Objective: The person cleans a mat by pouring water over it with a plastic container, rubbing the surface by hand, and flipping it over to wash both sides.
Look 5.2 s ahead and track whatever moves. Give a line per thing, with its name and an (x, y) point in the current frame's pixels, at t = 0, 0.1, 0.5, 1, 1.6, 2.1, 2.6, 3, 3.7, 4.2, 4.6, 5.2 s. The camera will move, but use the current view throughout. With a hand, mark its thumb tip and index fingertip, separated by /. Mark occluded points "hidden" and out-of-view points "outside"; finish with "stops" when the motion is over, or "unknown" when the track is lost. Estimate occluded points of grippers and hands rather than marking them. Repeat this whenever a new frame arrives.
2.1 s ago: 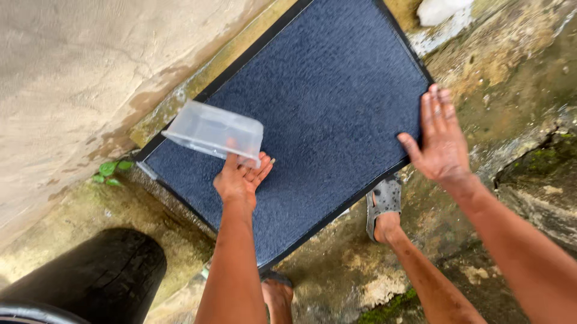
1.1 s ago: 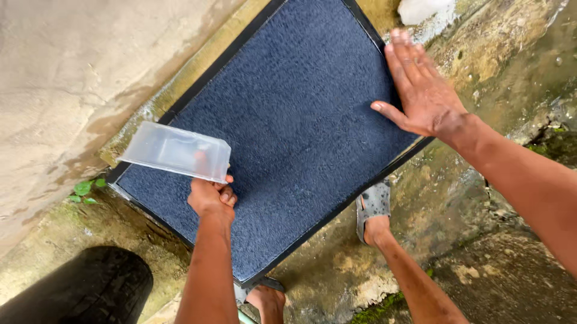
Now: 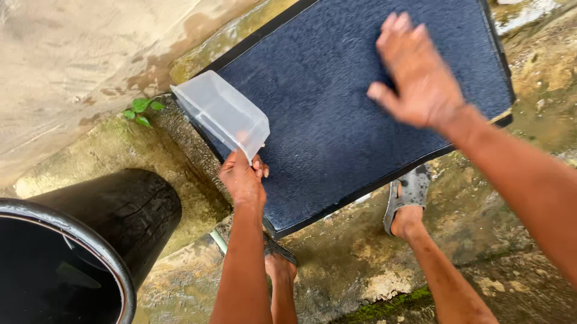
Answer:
clear plastic container: (223, 113) (191, 123) (160, 154) (150, 165) (154, 174) (156, 182) (164, 187) (166, 182) (178, 181) (220, 149) (322, 101) (289, 90)
left hand: (239, 137)/(257, 146) (211, 148)/(232, 156) (187, 175)/(196, 169) (175, 174)/(189, 155) (178, 181)/(188, 162) (181, 188)/(193, 176) (193, 191)/(201, 174) (188, 189)/(203, 172) (210, 190)/(213, 180) (232, 172)/(251, 171) (325, 121)/(336, 134) (325, 113)/(339, 116)
right hand: (366, 97)/(377, 41) (338, 53)/outside (234, 185)/(231, 143) (268, 77)/(309, 25) (224, 93)/(258, 45) (202, 179)/(180, 141) (204, 124)/(211, 79) (252, 257)/(232, 224) (245, 221)/(237, 182) (282, 230)/(261, 193) (449, 97)/(477, 40) (356, 85)/(348, 35)

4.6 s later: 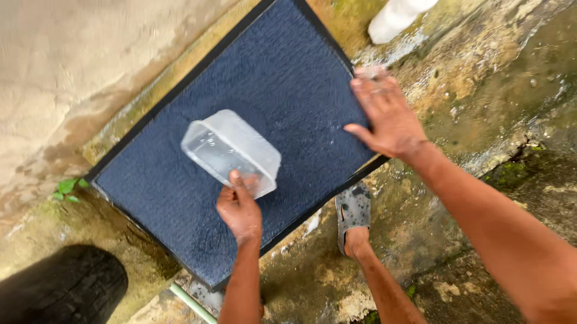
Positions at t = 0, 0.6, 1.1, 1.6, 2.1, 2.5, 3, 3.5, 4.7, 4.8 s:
clear plastic container: (232, 153) (204, 146) (222, 134) (222, 128) (224, 131) (235, 122) (239, 121) (257, 174) outside outside
left hand: (234, 172)/(253, 179) (244, 159)/(257, 161) (235, 144)/(267, 156) (234, 140)/(265, 155) (234, 144)/(265, 157) (242, 141)/(277, 159) (249, 146)/(269, 167) (259, 195)/(248, 197) outside outside
right hand: (343, 134)/(355, 85) (256, 137)/(239, 97) (254, 62)/(265, 18) (356, 105)/(391, 74) (363, 108)/(392, 82) (327, 101)/(361, 71) (284, 136)/(295, 94) (421, 116)/(460, 73) outside outside

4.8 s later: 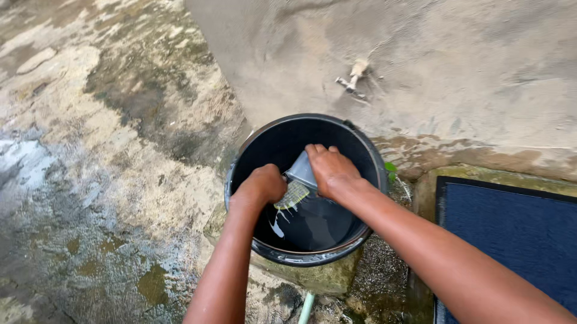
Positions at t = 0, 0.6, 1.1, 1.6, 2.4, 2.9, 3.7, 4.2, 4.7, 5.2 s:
clear plastic container: (304, 171) (311, 200) (486, 130) outside outside outside (525, 223) (567, 245) (547, 234) (565, 251)
left hand: (283, 177)/(276, 181) (287, 156)/(276, 179) (399, 152)/(421, 156) (542, 294)/(523, 246) (558, 299)/(568, 238) (560, 215)/(550, 222) (500, 211)/(506, 205) (530, 241)/(543, 232) (520, 241)/(527, 225) (532, 248)/(544, 234)
right hand: (320, 194)/(312, 150) (332, 180)/(332, 185) (560, 128)/(530, 124) outside outside outside (486, 268)/(509, 244) outside outside outside

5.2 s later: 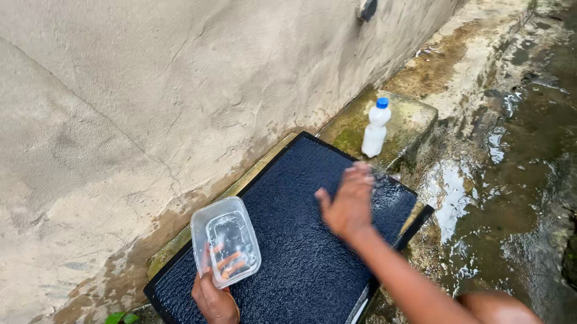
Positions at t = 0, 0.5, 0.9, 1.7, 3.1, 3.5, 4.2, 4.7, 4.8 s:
clear plastic container: (225, 241) (263, 243) (293, 252) (189, 277) outside outside (169, 289) (206, 281) (206, 279)
left hand: (208, 268)/(211, 245) (241, 269)/(248, 248) (268, 273)/(278, 255) (160, 318)/(171, 289) outside outside outside/(158, 300) (183, 313)/(193, 287) (183, 314)/(193, 288)
right hand: (313, 191)/(345, 168) (317, 240)/(329, 200) (380, 201)/(398, 174) outside/(235, 315) (247, 204)/(265, 168) (160, 282)/(179, 228) (208, 273)/(192, 239) (327, 181)/(349, 157) (342, 191)/(371, 170)

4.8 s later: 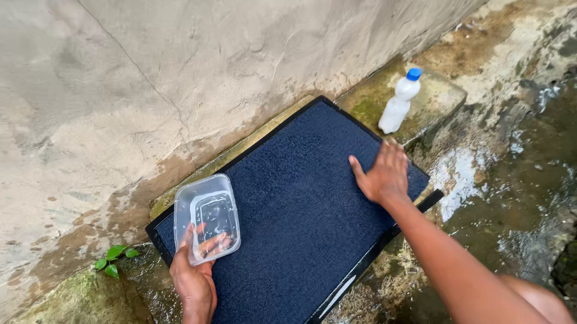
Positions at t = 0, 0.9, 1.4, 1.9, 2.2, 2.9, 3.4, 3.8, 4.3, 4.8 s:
clear plastic container: (207, 219) (385, 175) (409, 170) (454, 102) outside (395, 140) (335, 170) (387, 134) (434, 121) (460, 135)
blue mat with black rubber backing: (293, 212) (293, 212) (293, 212) (275, 184) (218, 157) (236, 179) (252, 201) (244, 203) (254, 197) (305, 213)
left hand: (182, 246)/(193, 225) (384, 235)/(348, 206) (362, 283)/(369, 238) (323, 214)/(321, 215) (303, 71)/(296, 67) (187, 113)/(188, 104) (200, 151)/(193, 122) (368, 198)/(359, 164) (373, 181)/(366, 160) (420, 218)/(410, 189)
right hand: (352, 158)/(385, 141) (418, 160)/(411, 150) (447, 155)/(432, 148) (526, 75)/(501, 79) outside (437, 103)/(417, 114) (364, 149)/(361, 141) (426, 124)/(413, 120) (475, 115)/(469, 112) (502, 122)/(495, 121)

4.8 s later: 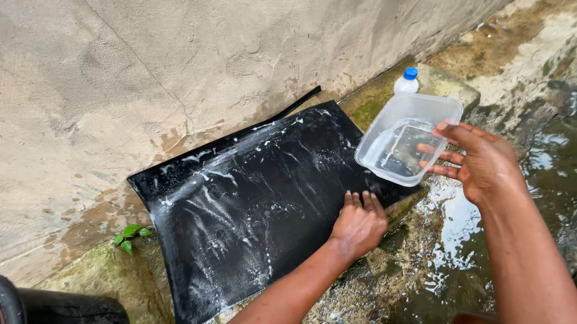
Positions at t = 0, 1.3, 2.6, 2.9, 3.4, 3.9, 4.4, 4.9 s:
clear plastic container: (408, 139) (186, 179) outside outside outside outside (195, 157) (239, 187)
blue mat with black rubber backing: (266, 202) (127, 210) (127, 210) (127, 210) (127, 210) (127, 210) (260, 180) (273, 199)
left hand: (376, 215)/(370, 188) (214, 181)/(215, 155) outside outside outside outside (164, 245)/(154, 257) (189, 290)/(161, 297)
right hand: (441, 128)/(444, 126) (189, 209)/(203, 150) outside outside outside outside (211, 129)/(217, 140) (257, 170)/(261, 176)

